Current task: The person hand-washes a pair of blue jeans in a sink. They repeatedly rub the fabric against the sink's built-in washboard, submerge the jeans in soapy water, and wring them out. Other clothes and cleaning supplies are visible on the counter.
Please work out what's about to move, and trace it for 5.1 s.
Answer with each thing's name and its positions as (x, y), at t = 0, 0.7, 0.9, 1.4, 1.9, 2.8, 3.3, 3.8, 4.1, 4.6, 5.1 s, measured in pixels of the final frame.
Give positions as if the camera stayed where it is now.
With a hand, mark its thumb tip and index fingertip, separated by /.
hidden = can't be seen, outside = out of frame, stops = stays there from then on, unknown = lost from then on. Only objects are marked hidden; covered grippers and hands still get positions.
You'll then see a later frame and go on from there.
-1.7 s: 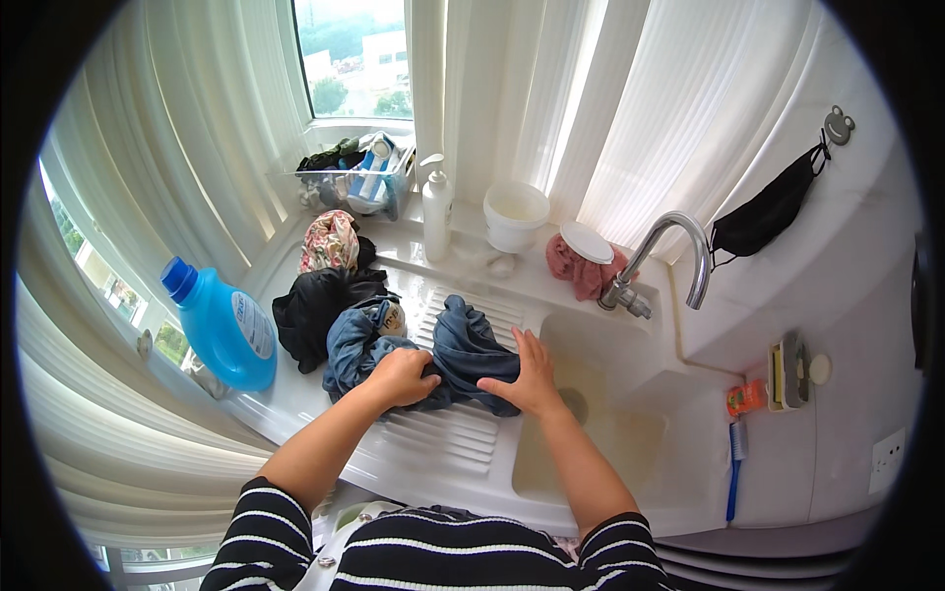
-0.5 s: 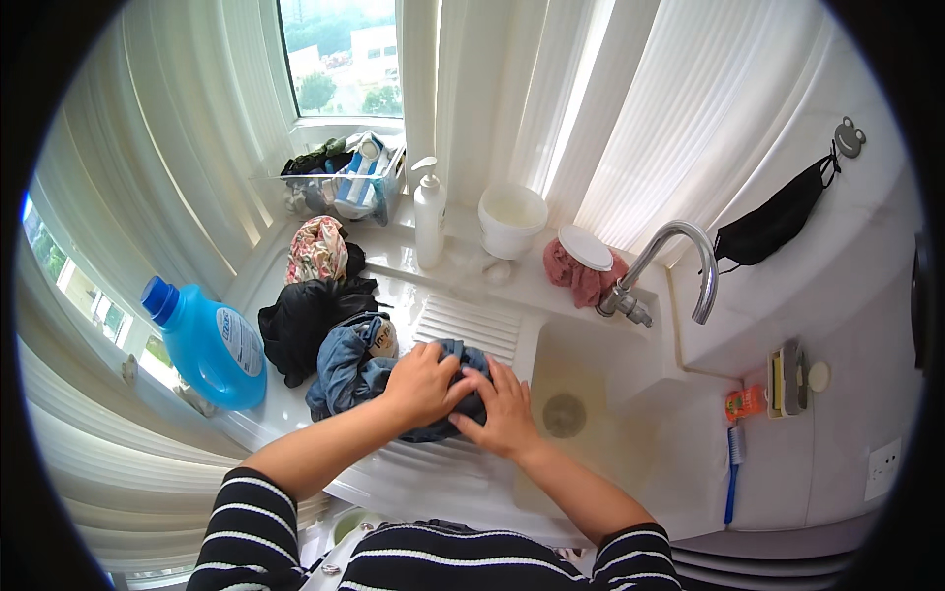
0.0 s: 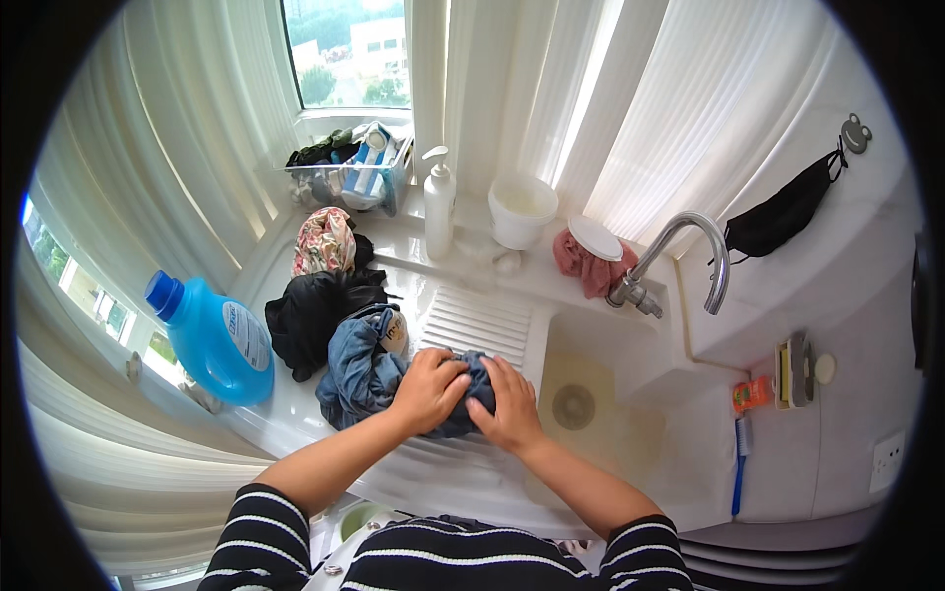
blue jeans: (402, 377) (400, 378) (397, 373) (396, 372) (396, 367) (399, 369) (406, 352) (401, 370) (407, 362) (400, 345) (404, 340)
left hand: (464, 380)/(463, 368) (465, 350)/(460, 355) (465, 348)/(462, 336) (468, 350)/(463, 341) (470, 346)/(462, 332) (472, 362)/(457, 367) (478, 318)/(467, 304) (484, 378)/(472, 367) (488, 367)/(468, 350) (483, 335)/(461, 324) (474, 318)/(451, 300)
right hand: (468, 405)/(484, 361) (479, 361)/(483, 357) (475, 357)/(489, 339) (473, 367)/(487, 348) (478, 353)/(497, 336) (478, 353)/(483, 344) (488, 329)/(496, 317) (460, 407)/(480, 369) (469, 407)/(494, 347) (467, 378)/(478, 336) (465, 347)/(478, 323)

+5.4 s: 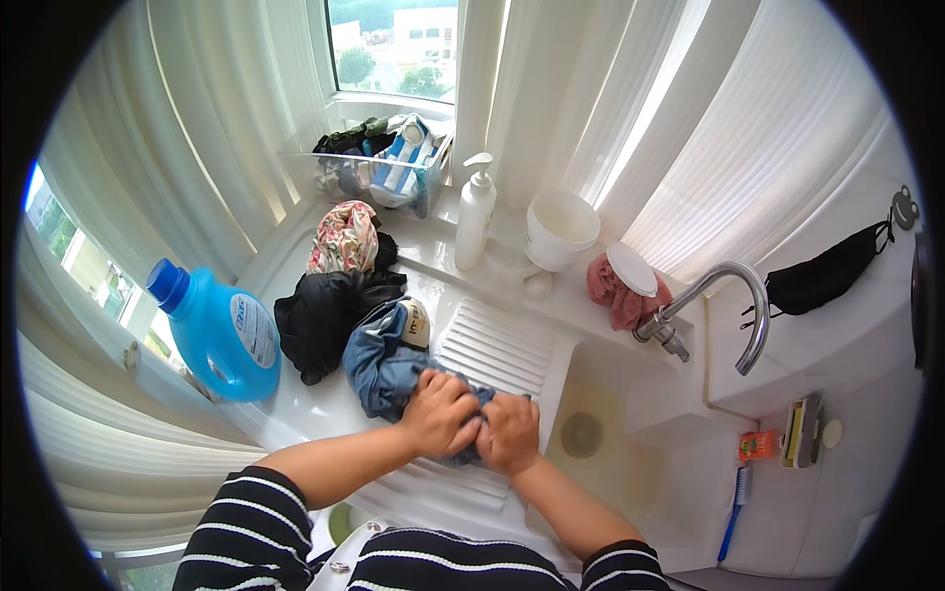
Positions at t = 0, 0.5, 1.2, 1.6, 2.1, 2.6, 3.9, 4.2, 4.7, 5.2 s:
blue jeans: (405, 378) (409, 383) (426, 349) (426, 388) (417, 392) (423, 379) (425, 365) (425, 366) (428, 357) (428, 352)
left hand: (476, 424)/(472, 406) (476, 450)/(463, 437) (503, 337)/(486, 335) (477, 447)/(469, 438) (469, 481)/(461, 457) (488, 455)/(485, 417) (516, 384)/(504, 367) (517, 379)/(504, 358) (520, 352)/(505, 346) (522, 343)/(499, 326)
right hand: (478, 427)/(484, 409) (466, 460)/(478, 443) (510, 349)/(528, 338) (486, 452)/(495, 450) (464, 489)/(480, 457) (478, 461)/(490, 423) (491, 398)/(514, 373) (495, 377)/(513, 358) (504, 371)/(515, 355) (488, 394)/(521, 354)

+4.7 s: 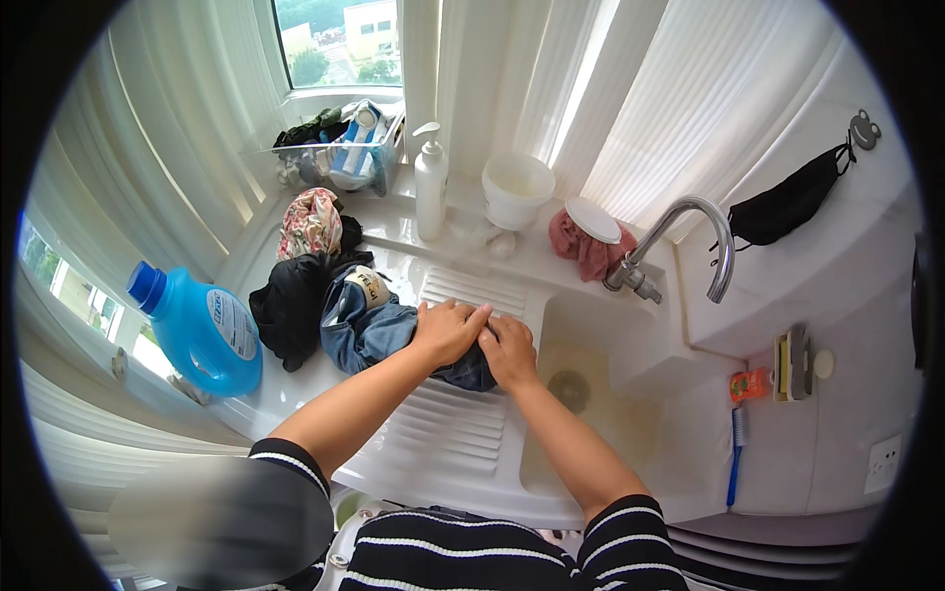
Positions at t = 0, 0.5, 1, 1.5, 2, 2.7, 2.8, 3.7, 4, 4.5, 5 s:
blue jeans: (396, 334) (394, 328) (396, 328) (390, 338) (393, 355) (402, 319) (400, 327) (400, 358) (401, 327) (453, 395) (443, 326)
left hand: (485, 316)/(471, 313) (485, 306)/(461, 293) (478, 280)/(467, 284) (480, 323)/(465, 318) (481, 383)/(469, 370) (492, 280)/(471, 288) (490, 279)/(461, 291) (481, 414)/(476, 387) (487, 288)/(466, 294) (422, 414)/(439, 355) (370, 228)/(391, 256)
right hand: (473, 337)/(482, 321) (460, 362)/(487, 318) (467, 333)/(497, 295) (468, 346)/(483, 321) (478, 378)/(480, 367) (504, 286)/(511, 291) (494, 294)/(498, 305) (477, 414)/(485, 385) (506, 304)/(515, 305) (653, 350)/(639, 364) (609, 338)/(581, 343)

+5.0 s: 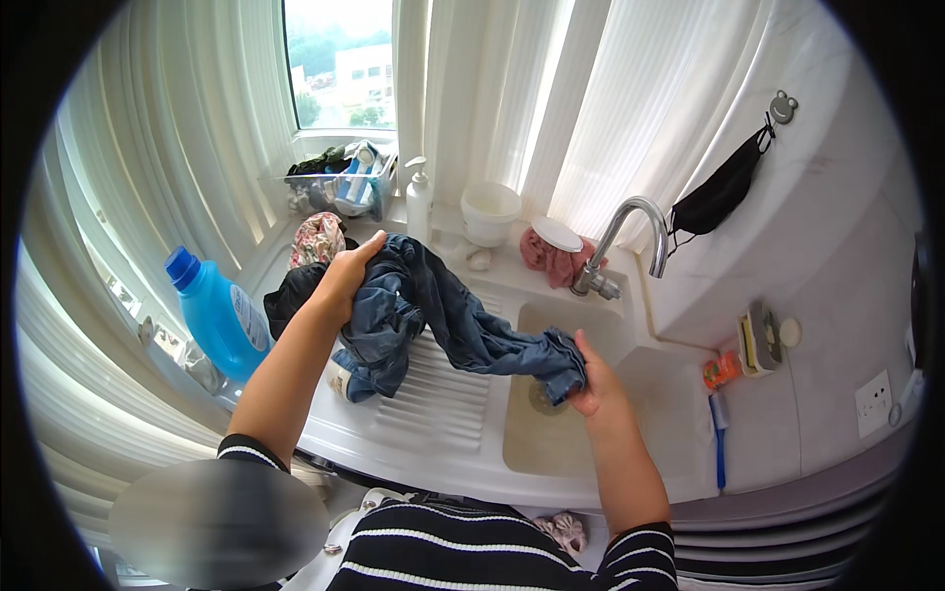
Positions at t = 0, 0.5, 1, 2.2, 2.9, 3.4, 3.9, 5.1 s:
blue jeans: (436, 313) (418, 333) (462, 365) (481, 402) (434, 344) (418, 371) (397, 371) (397, 374)
left hand: (381, 231)/(396, 255) (447, 385)/(422, 371) (449, 390)/(439, 368) (486, 408)/(478, 367) (421, 424)/(402, 403) (470, 352)/(456, 352) (462, 374)/(450, 354) (462, 325)/(445, 321)
right hand: (578, 326)/(554, 332) (471, 355)/(495, 319) (577, 380)/(580, 362) (586, 448)/(605, 417) (505, 330)/(493, 292) (455, 398)/(471, 375) (437, 409)/(461, 352) (450, 348)/(462, 325)

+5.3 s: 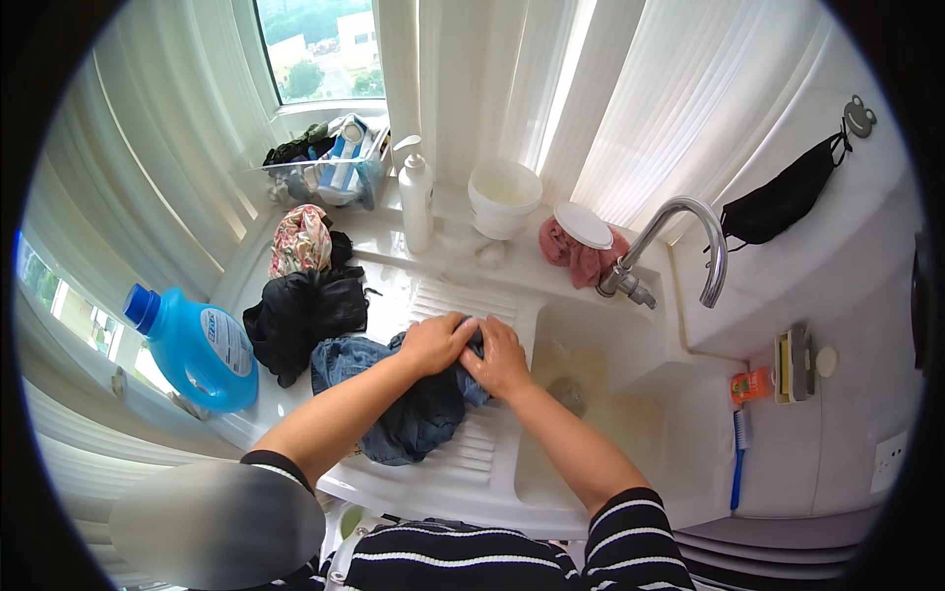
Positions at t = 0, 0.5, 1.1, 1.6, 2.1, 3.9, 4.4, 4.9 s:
blue jeans: (405, 393) (404, 393) (391, 396) (394, 395) (403, 397) (542, 407) (531, 393) (591, 418)
left hand: (472, 327)/(460, 331) (472, 323)/(458, 331) (457, 379)/(454, 364) (454, 358)/(447, 352) (458, 345)/(454, 339) (558, 404)/(540, 378) (515, 329)/(518, 338) (590, 454)/(578, 441)
right hand: (454, 356)/(474, 322) (452, 371)/(468, 329) (444, 412)/(460, 370) (445, 388)/(452, 351) (458, 361)/(464, 338) (662, 401)/(645, 414) (553, 417)/(568, 396) (628, 349)/(628, 338)

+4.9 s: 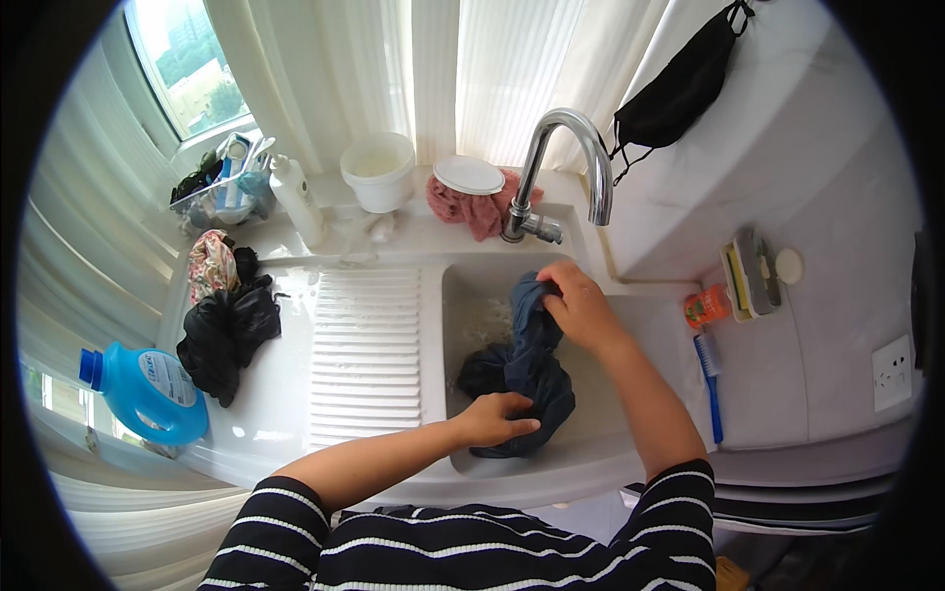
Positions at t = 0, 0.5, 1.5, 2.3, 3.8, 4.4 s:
blue jeans: (524, 375) (479, 385) (527, 394) (477, 363) (459, 358) (464, 351)
left hand: (533, 413)/(522, 401) (465, 382)/(452, 280) (438, 399)/(422, 354) (319, 313)/(317, 298) (376, 303)/(369, 293) (375, 278)/(365, 277)
right hand: (547, 294)/(544, 282) (458, 331)/(440, 323) (560, 363)/(563, 351) (454, 217)/(478, 201) (376, 336)/(388, 304) (389, 294)/(406, 273)

